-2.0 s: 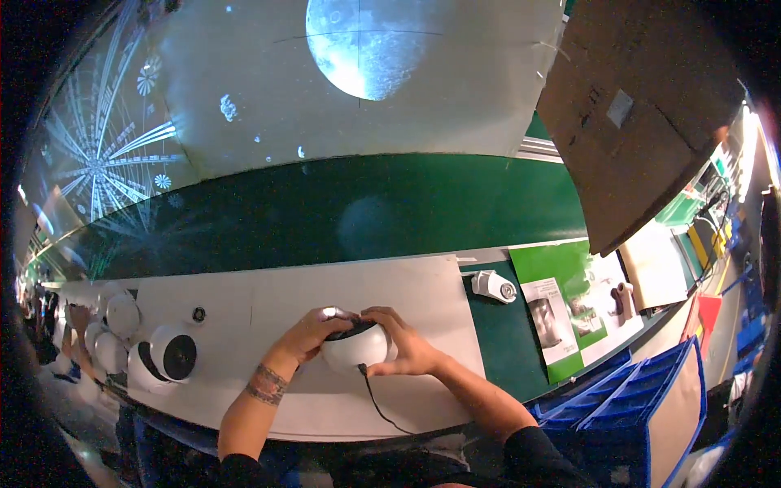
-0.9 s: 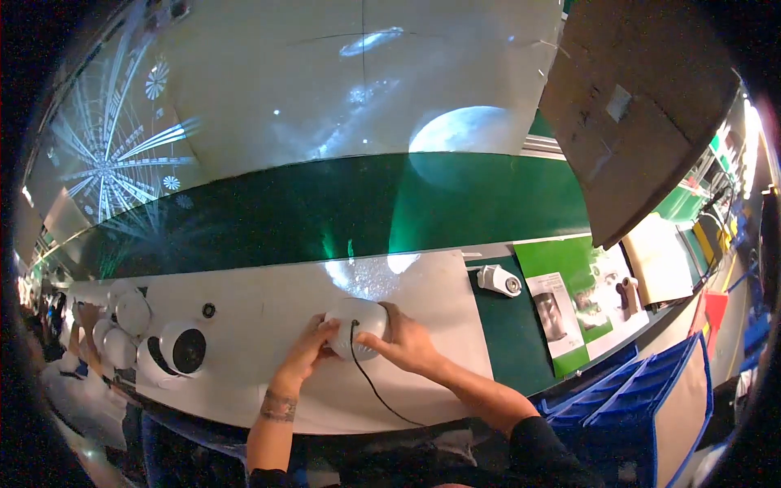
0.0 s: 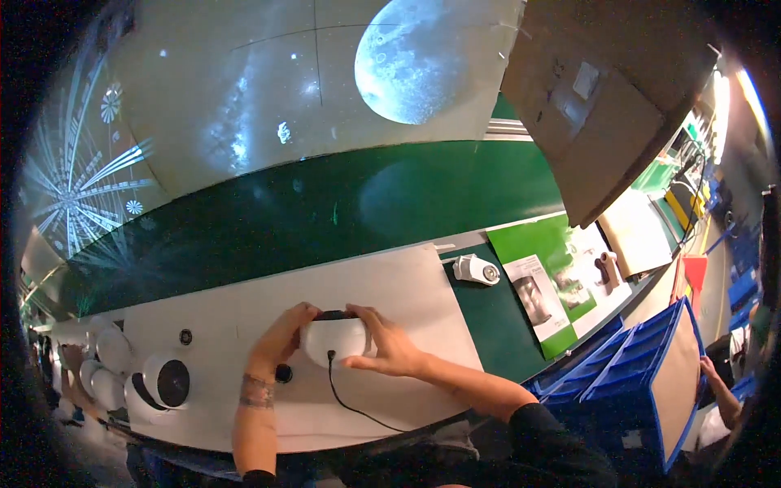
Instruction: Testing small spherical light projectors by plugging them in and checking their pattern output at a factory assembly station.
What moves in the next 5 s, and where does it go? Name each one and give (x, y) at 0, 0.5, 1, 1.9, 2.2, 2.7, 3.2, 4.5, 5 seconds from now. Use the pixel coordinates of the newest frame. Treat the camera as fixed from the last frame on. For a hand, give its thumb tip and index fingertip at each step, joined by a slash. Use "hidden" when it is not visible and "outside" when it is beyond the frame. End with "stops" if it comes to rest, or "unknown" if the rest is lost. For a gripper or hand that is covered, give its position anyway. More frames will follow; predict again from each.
white spherical projector with black face: (334, 339) (333, 337) (333, 338) (308, 299) (301, 277) (316, 278) (336, 326) stops
black power cable: (350, 409) (348, 409) (348, 410) (373, 364) (383, 341) (404, 349) (351, 403) (357, 408) (358, 410)
left hand: (312, 307)/(321, 312) (325, 315)/(333, 320) (324, 308)/(335, 315) (307, 307)/(295, 294) (309, 269)/(276, 261) (340, 284)/(286, 257) (315, 346)/(316, 320) (344, 399)/(322, 330) (347, 395)/(321, 325)

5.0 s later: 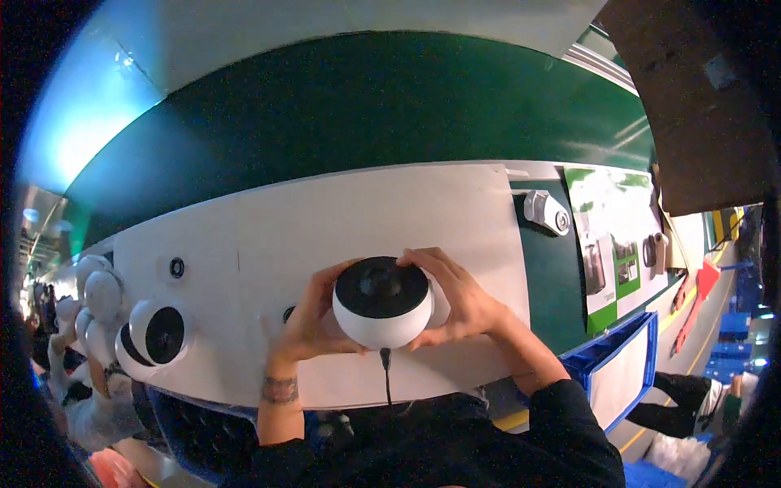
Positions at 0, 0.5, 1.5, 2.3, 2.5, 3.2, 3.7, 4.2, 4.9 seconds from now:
white spherical projector with black face: (382, 303) (358, 330) (297, 140) (274, 120) (262, 126) (176, 181) stops
white spherical projector with black face: (159, 332) (159, 332) (159, 332) (159, 332) (159, 332) (159, 332) (157, 330) (185, 302) (373, 327)
black power cable: (388, 383) (387, 386) (377, 389) (385, 387) (388, 386) (412, 366) (416, 359) (437, 359) (442, 376)
left hand: (374, 356)/(349, 261) (403, 329)/(367, 292) (306, 155)/(245, 105) (300, 129)/(240, 92) (286, 130)/(221, 100) (303, 349)/(280, 321) (162, 325)/(128, 328) (194, 321)/(155, 289) (389, 389)/(354, 302)
right hand: (415, 347)/(408, 255) (395, 345)/(383, 352) (379, 368)/(378, 360) (383, 361)/(377, 355) (382, 358)/(374, 351) (381, 335)/(374, 330) (391, 330)/(381, 323) (394, 308)/(384, 297) (416, 366)/(427, 333)

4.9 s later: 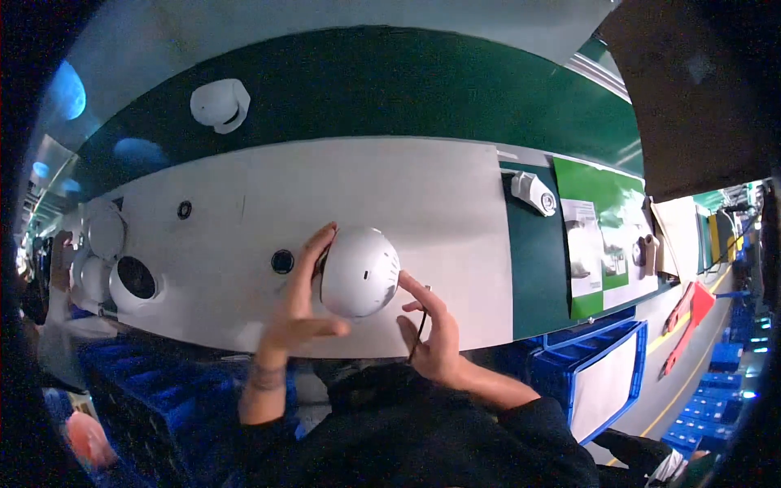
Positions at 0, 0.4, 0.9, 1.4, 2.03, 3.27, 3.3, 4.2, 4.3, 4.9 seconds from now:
white spherical projector with black face: (360, 272) (381, 269) (383, 272) (393, 261) stops
black power cable: (421, 326) (471, 314) (437, 319) (422, 314) (415, 315) (431, 319) stops
left hand: (367, 324)/(345, 236) (378, 306)/(375, 229) (382, 304)/(340, 233) (382, 282)/(365, 209) (379, 283)/(352, 219) (312, 274)/(289, 250) (307, 276)/(285, 253) (270, 244)/(265, 234) (270, 231)/(262, 219) (291, 302)/(285, 274)
right hand: (397, 316)/(409, 277) (416, 297)/(415, 278) (398, 293)/(388, 282) (403, 279)/(396, 267) (388, 303)/(411, 213) (400, 308)/(416, 221) stops

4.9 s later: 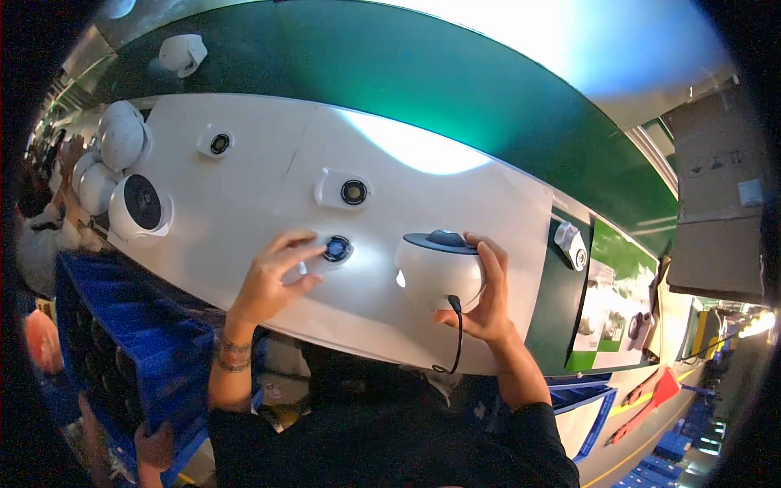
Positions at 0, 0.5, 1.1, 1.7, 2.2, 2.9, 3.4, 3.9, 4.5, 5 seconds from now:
white spherical projector with black face: (439, 270) (431, 266) (431, 260) (430, 253) (428, 254) (435, 257) (435, 257) (435, 257) (431, 255) (428, 254)
black power cable: (460, 339) (421, 350) (413, 342) (412, 340) (407, 331) (414, 333) stops
white slide tray with round disc: (331, 250) (344, 256) (358, 247) hidden hidden hidden hidden hidden hidden hidden
left hand: (314, 280)/(319, 250) (332, 281)/(340, 255) (339, 266)/(356, 250) (424, 298)/(397, 210) (419, 260)/(393, 207) (358, 188)/(351, 169) (358, 188)/(351, 169) (360, 189)/(353, 173) (414, 281)/(408, 204) (415, 285)/(406, 204)
right hand: (432, 317)/(479, 244) (420, 302)/(462, 238) (418, 302)/(454, 256) (418, 298)/(456, 252) (418, 297)/(465, 227) (501, 272)/(515, 238) (500, 271)/(515, 238) (501, 271)/(515, 237) (464, 225)/(457, 198) (440, 229)/(431, 203)

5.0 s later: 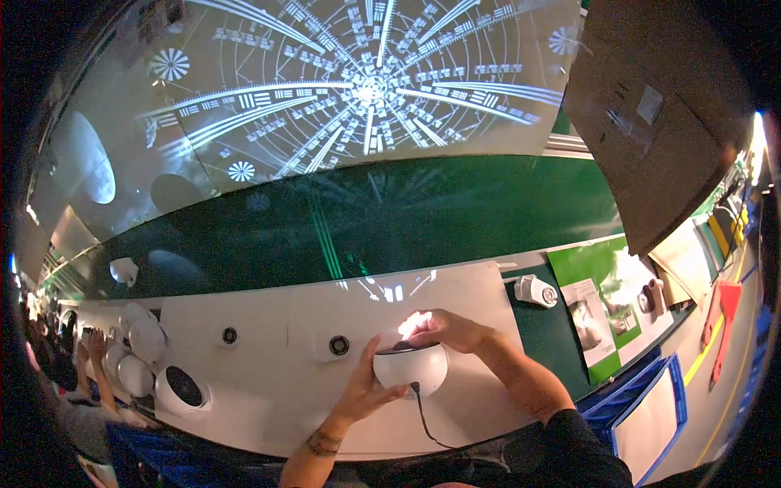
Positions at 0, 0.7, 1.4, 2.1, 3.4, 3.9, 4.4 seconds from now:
left hand: (408, 392)/(380, 337) (407, 391)/(381, 339) (406, 388)/(378, 335) (406, 389)/(373, 332) (400, 380)/(391, 354) (400, 384)/(391, 357) (356, 355)/(349, 337)
right hand: (412, 344)/(399, 328) (412, 335)/(399, 324) (410, 340)/(396, 322) (409, 342)/(394, 320) (429, 383)/(425, 333) (429, 385)/(427, 331) (463, 342)/(452, 314)

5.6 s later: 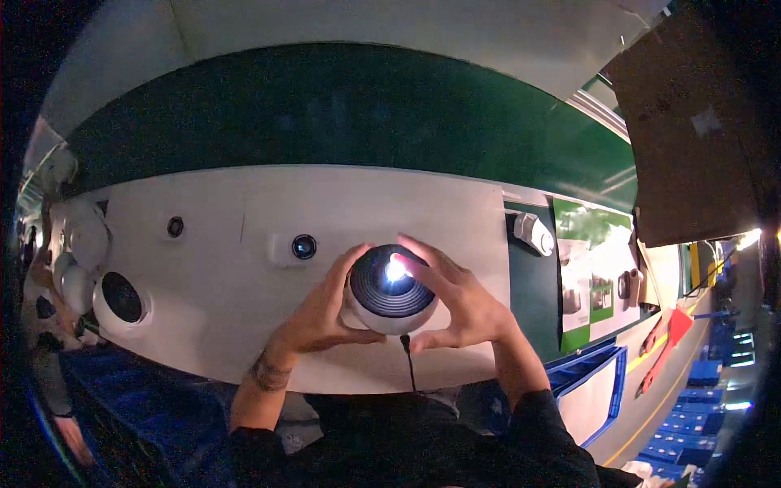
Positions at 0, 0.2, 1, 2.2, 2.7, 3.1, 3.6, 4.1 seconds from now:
left hand: (386, 340)/(369, 245) (386, 345)/(372, 249) (383, 338)/(374, 250) (366, 342)/(395, 252) (365, 342)/(393, 254) (371, 344)/(392, 242) (376, 323)/(362, 261) (342, 306)/(348, 305)
right hand: (411, 351)/(398, 258) (384, 338)/(384, 268) (387, 334)/(384, 277) (383, 341)/(386, 285) (383, 340)/(386, 284) (383, 341)/(387, 283) (394, 291)/(401, 245) (379, 294)/(397, 238)

